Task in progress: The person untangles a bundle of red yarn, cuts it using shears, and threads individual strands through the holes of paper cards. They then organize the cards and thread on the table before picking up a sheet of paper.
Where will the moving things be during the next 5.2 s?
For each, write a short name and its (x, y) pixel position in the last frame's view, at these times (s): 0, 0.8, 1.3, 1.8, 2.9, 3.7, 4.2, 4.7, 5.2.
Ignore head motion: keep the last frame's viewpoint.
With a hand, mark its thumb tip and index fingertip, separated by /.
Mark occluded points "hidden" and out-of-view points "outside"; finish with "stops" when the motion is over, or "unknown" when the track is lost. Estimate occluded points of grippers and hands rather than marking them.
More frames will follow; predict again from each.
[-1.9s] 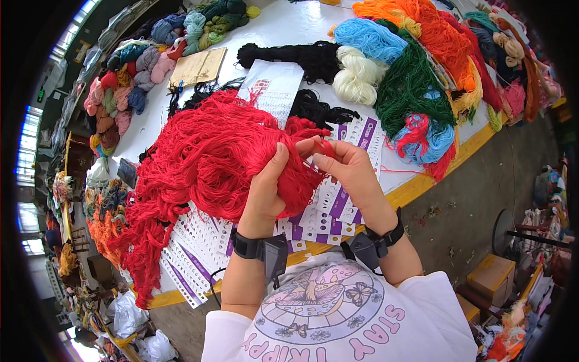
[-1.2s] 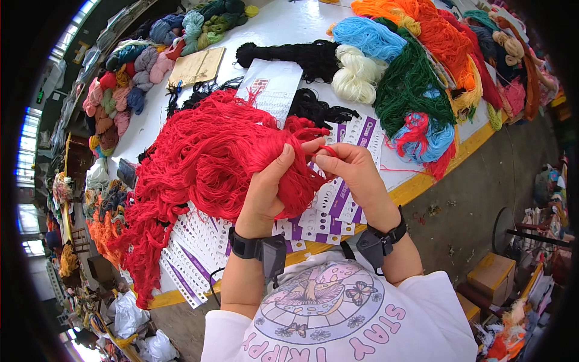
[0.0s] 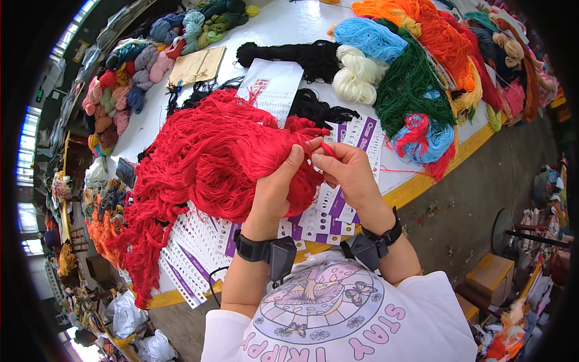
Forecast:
red yarn bundle: (262, 165) (265, 164) (265, 163) (262, 163) (260, 164) (262, 163) (263, 160) (180, 180) (268, 142)
small bunch of red yarn strands: hidden hidden hidden hidden hidden hidden (316, 142) (418, 155) (364, 131)
left hand: (295, 145)/(317, 142) (299, 145)/(309, 142) (296, 143)/(319, 141) (290, 143)/(313, 142) (299, 148)/(306, 145) (295, 145)/(303, 142) (290, 146)/(301, 139) (98, 185)/(96, 177) (331, 126)/(337, 125)
right hand: (315, 158)/(312, 157) (314, 155)/(310, 151) (313, 159)/(309, 153) (329, 146)/(316, 144) (323, 149)/(314, 154) (321, 152)/(310, 149) (322, 150)/(318, 141) (509, 163)/(510, 170) (376, 123)/(357, 129)

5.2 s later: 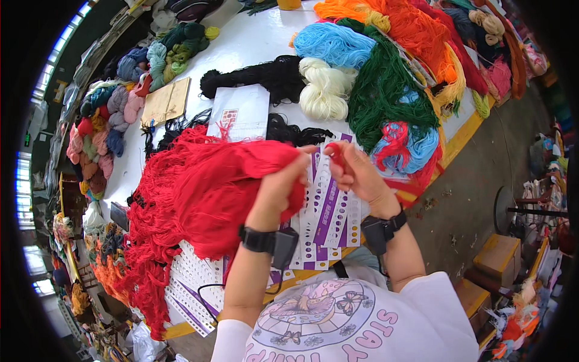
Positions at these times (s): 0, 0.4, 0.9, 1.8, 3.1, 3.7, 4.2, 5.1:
red yarn bundle: (240, 183) (243, 171) (243, 170) (245, 176) (252, 171) (252, 169) (198, 179) (244, 164)
small bunch of red yarn strands: (337, 154) (331, 147) (337, 145) (333, 146) (324, 154) (317, 152) (286, 155) (308, 156)
white and purple punched paper card: (333, 195) (333, 195) (330, 197) (322, 208) (313, 209) stops
left hand: (301, 156)/(308, 152) (321, 150)/(322, 154) (318, 147)/(320, 151) (316, 153)/(319, 159) (296, 152)/(306, 153) (312, 160)/(312, 156) (185, 145)/(185, 143) (291, 161)/(295, 153)
right hand: (349, 144)/(329, 153) (326, 155)/(322, 150) (330, 146)/(328, 147) (328, 150)/(330, 151) (327, 155)/(327, 151) (323, 155)/(318, 152) (322, 154)/(321, 149) (314, 157)/(315, 150)

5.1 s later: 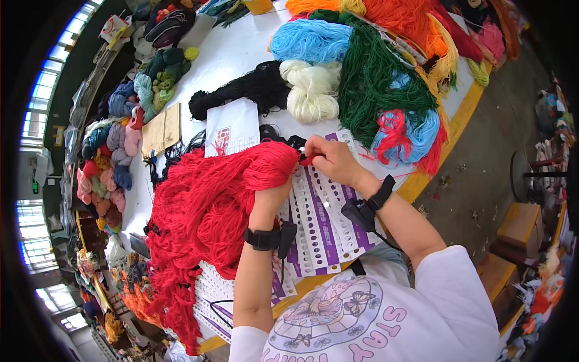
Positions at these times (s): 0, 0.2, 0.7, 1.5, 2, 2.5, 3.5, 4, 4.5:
red yarn bundle: (244, 181) (245, 180) (228, 223) (244, 253) (245, 247) (248, 247) (252, 246) (253, 242) (253, 238)
left hand: (291, 169)/(293, 160) (280, 166)/(282, 155) (240, 194)/(272, 180) (255, 234)/(287, 218) (264, 233)/(285, 214) (255, 231)/(289, 211) (260, 230)/(295, 210) (272, 229)/(285, 211) (280, 223)/(284, 212)
right hand: (312, 162)/(313, 154) (310, 168)/(308, 151) (295, 186)/(293, 179) (305, 221)/(296, 219) (294, 225)/(293, 223) (296, 229)/(291, 227) (296, 235)/(292, 231) (305, 224)/(297, 221) (311, 218)/(302, 219)

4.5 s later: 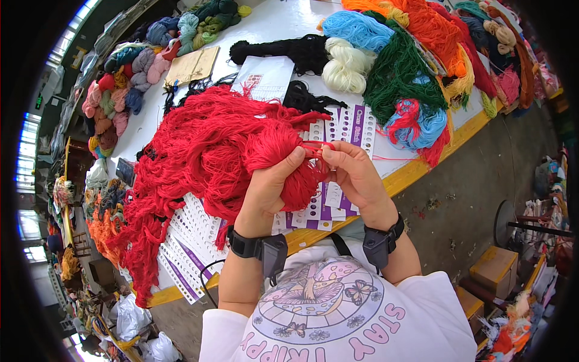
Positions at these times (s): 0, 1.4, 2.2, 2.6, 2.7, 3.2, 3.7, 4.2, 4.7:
left hand: (298, 148)/(303, 143) (281, 141)/(307, 140) (285, 140)/(307, 139) (300, 151)/(304, 143) (299, 150)/(303, 142) (283, 141)/(309, 142) (285, 143)/(304, 142) (291, 142)/(307, 139) (301, 152)/(300, 143)
right hand: (329, 150)/(319, 151) (316, 148)/(306, 148) (316, 157)/(306, 151) (320, 153)/(315, 154) (320, 152)/(315, 154) (309, 157)/(302, 151) (319, 150)/(308, 149) (315, 156)/(310, 156) (325, 149)/(315, 155)

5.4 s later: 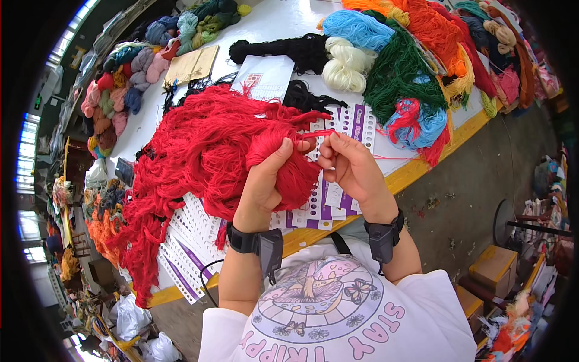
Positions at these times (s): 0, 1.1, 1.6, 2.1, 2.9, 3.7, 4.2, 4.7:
red yarn bundle: (266, 159) (268, 160) (241, 148) (211, 162) (266, 123) (267, 129) stops
small bunch of red yarn strands: (318, 135) (324, 147) (332, 113) (431, 161) (349, 116) (353, 113) (351, 114) (346, 119)
left hand: (288, 143)/(302, 142) (292, 141)/(310, 139) (200, 141)/(212, 123) (94, 162)/(96, 147) (350, 117)/(347, 122) (340, 118)/(338, 128) (344, 122)/(344, 132) (320, 118)/(314, 119)
right hand: (329, 140)/(317, 141) (312, 152)/(305, 146) (377, 111)/(364, 108) (522, 168)/(521, 175) (356, 110)/(343, 116) (352, 116)/(354, 117) (352, 117)/(350, 123) (356, 114)/(349, 117)

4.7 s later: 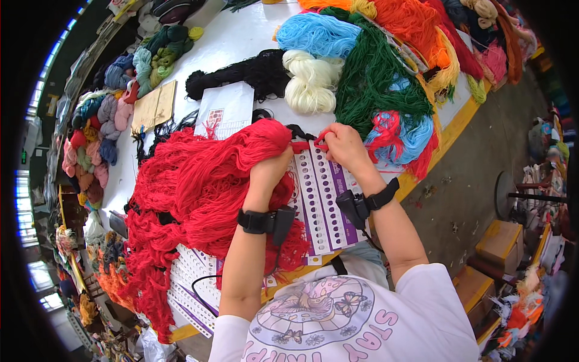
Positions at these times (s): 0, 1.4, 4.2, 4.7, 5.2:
red yarn bundle: (242, 172) (255, 171) outside outside outside
left hand: (291, 147)/(286, 148) (277, 137)/(284, 133) outside outside (244, 360)/(242, 351)
right hand: (330, 135)/(323, 139) (322, 146)/(316, 144) outside outside outside

